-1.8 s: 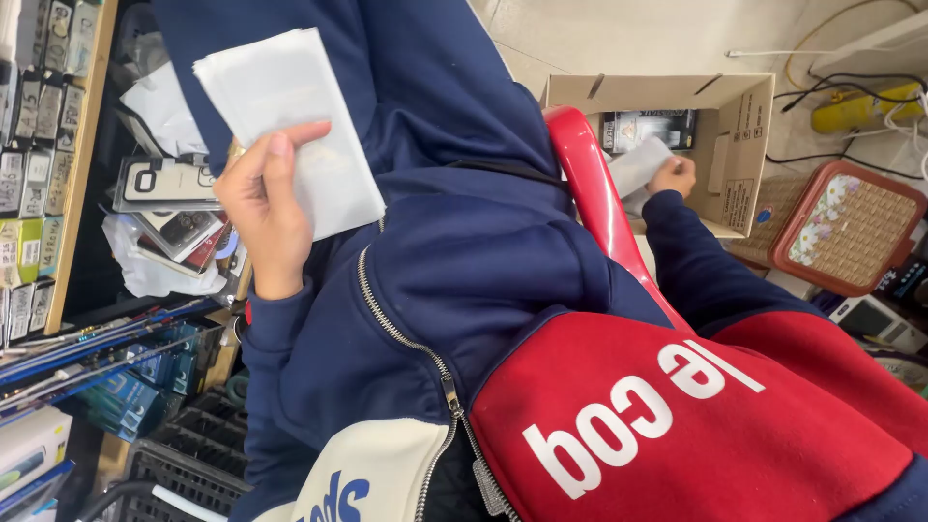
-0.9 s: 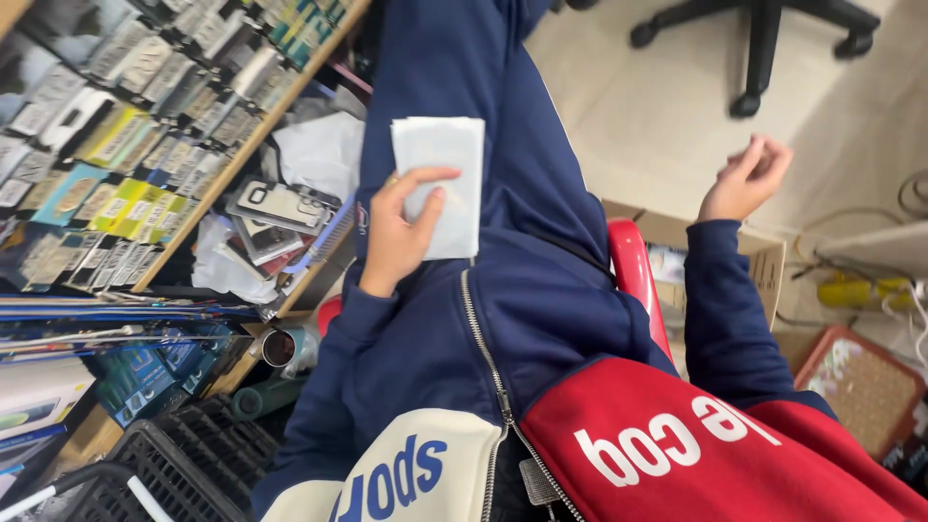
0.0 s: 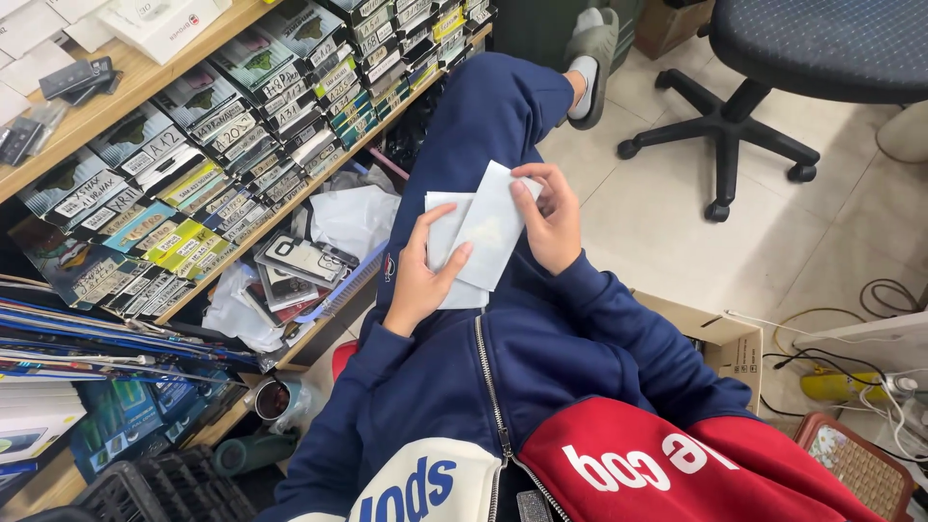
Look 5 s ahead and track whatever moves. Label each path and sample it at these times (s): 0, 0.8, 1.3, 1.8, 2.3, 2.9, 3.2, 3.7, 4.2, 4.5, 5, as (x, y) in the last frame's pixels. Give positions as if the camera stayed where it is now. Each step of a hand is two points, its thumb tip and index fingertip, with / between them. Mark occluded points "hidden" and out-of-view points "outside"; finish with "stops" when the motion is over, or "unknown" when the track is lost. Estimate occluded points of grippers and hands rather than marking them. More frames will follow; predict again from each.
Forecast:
stack of white sleeves: (452, 249) (454, 250) (452, 252) (452, 252) (449, 250) (452, 252) (450, 253) (445, 242) (437, 238) stops
white protector sleeve: (492, 226) (479, 246) (475, 248) (479, 251) (474, 249) (470, 245) (461, 253) (452, 227) (443, 223) stops
black screen protector with gold print: hidden hidden hidden (528, 196) (525, 186) (523, 187) (499, 203) (493, 183) (484, 184) (486, 185) (479, 185)
left hand: (468, 244)/(454, 206) (477, 248)/(472, 241) (474, 250)/(470, 246) (476, 251)/(469, 249) (470, 245)/(467, 245) (458, 241)/(461, 254) (462, 240)/(463, 258) (446, 230)/(451, 220) (438, 225)/(447, 220) stops
right hand: (520, 183)/(517, 172) (499, 206)/(499, 209) (503, 199)/(500, 206) (550, 170)/(541, 187) (522, 175)/(517, 193) (519, 183)/(513, 190) (496, 205)/(514, 176) (468, 251)/(444, 221) (464, 249)/(440, 214) (508, 178)/(515, 126) (509, 173)/(518, 125)

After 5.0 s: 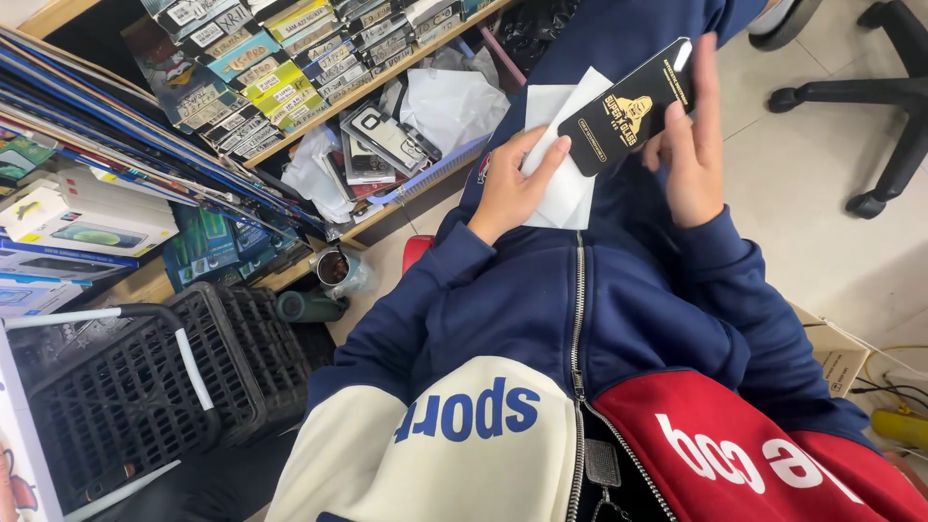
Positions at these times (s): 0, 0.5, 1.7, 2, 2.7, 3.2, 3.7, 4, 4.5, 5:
black screen protector with gold print: (631, 109) (623, 88) (648, 103) (644, 114) (638, 109) (638, 106) (628, 93) (629, 90) (629, 96) (638, 110)
left hand: (565, 140)/(575, 150) (556, 130)/(554, 155) (569, 137)/(580, 139) (577, 141)/(579, 161) (572, 138)/(575, 155) (571, 136)/(578, 150) (559, 130)/(549, 159) (557, 128)/(547, 158) (559, 132)/(562, 151) (567, 139)/(576, 146)
right hand: (673, 103)/(709, 43) (632, 132)/(623, 90) (587, 176)/(571, 126) (673, 105)/(711, 46) (661, 108)/(703, 48) (676, 105)/(721, 47) (625, 141)/(620, 91) (604, 161)/(590, 118) (674, 110)/(702, 52) (629, 134)/(630, 86)

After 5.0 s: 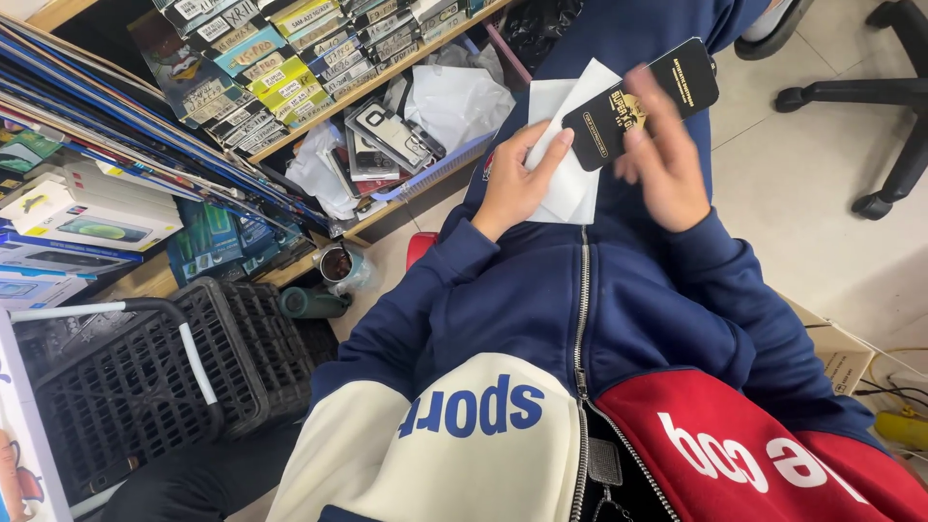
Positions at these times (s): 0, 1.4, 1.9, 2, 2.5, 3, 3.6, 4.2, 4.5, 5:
black screen protector with gold print: (639, 104) (623, 84) (629, 91) (634, 98) (639, 108) (634, 101) (621, 82) (639, 100) stops
left hand: (568, 134)/(577, 141) (555, 123)/(561, 126) (558, 126)/(564, 146) (564, 131)/(572, 144) (570, 135)/(580, 142) (565, 131)/(570, 139) (549, 126)/(556, 130) (564, 132)/(570, 146) (567, 132)/(577, 144) (568, 132)/(570, 151)
right hand: (630, 128)/(632, 80) (617, 144)/(604, 96) (671, 106)/(694, 50) (671, 104)/(722, 43) (638, 124)/(647, 72) (609, 148)/(590, 107) (593, 167)/(568, 150) (590, 171)/(573, 126) (664, 102)/(712, 39) (647, 113)/(680, 50)

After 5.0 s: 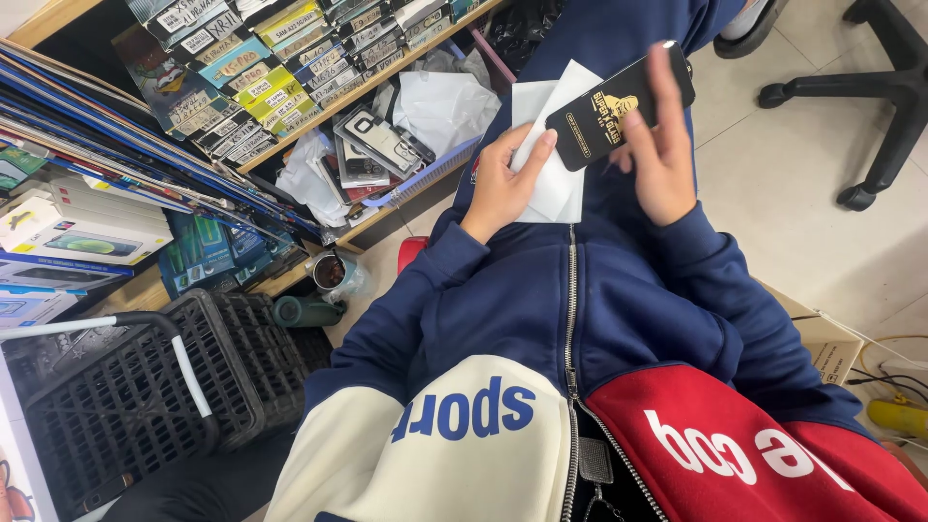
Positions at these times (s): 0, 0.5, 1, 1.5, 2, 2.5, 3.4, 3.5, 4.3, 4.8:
white protector sleeve: (557, 141) (548, 137) (545, 132) (555, 143) (557, 141) (554, 141) (566, 155) (558, 165) (569, 172) (572, 176)
black screen protector with gold print: (619, 106) (610, 95) (607, 84) (618, 107) (620, 105) (617, 106) (639, 108) (619, 121) (660, 79) (630, 105)
left hand: (551, 135)/(555, 153) (540, 131)/(549, 147) (537, 125)/(544, 125) (550, 136)/(560, 146) (552, 136)/(560, 149) (555, 131)/(561, 142) (547, 138)/(563, 140) (547, 141)/(562, 144) (562, 148)/(539, 177) (569, 153)/(559, 177)
right hand: (629, 113)/(659, 51) (615, 126)/(609, 86) (569, 184)/(547, 159) (621, 116)/(647, 56) (642, 102)/(687, 39) (609, 133)/(594, 96) (627, 118)/(617, 128) (598, 134)/(597, 149) (662, 98)/(654, 110) (641, 115)/(633, 129)

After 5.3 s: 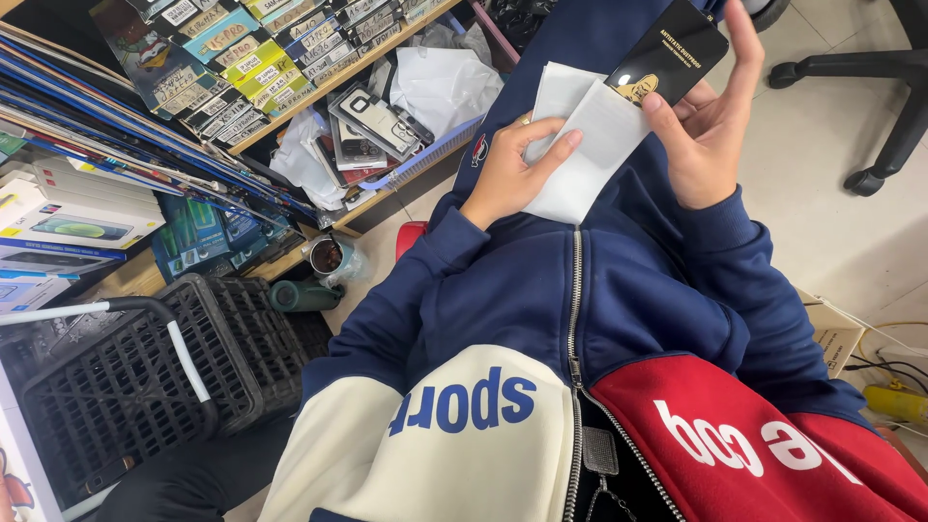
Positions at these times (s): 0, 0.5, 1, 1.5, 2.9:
stack of white sleeves: (560, 141) (558, 139) (561, 142) (561, 143) (604, 149)
white protector sleeve: (587, 151) (606, 138) (599, 139) (600, 141) (711, 340)
black screen protector with gold print: (648, 78) (670, 58) hidden hidden hidden
left hand: (578, 136)/(586, 138) (579, 138)/(585, 142) (578, 138)/(584, 148) (578, 139)/(584, 145) (610, 142)/(622, 152)
right hand: (644, 91)/(734, 11) (647, 94)/(715, 23) (631, 113)/(641, 91) (629, 116)/(639, 91) (727, 348)/(724, 349)

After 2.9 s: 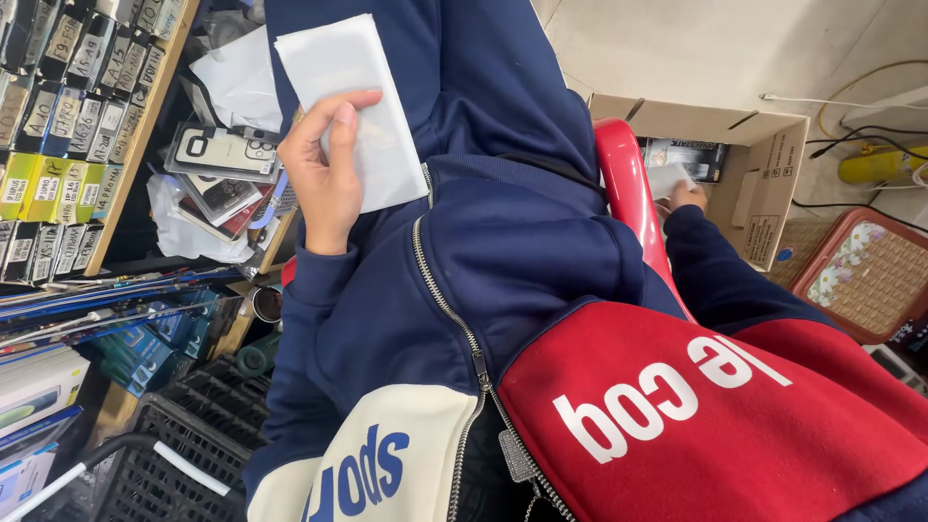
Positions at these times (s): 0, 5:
stack of white sleeves: (349, 113) (368, 56)
left hand: (343, 105)/(378, 101) (367, 31)/(353, 2)

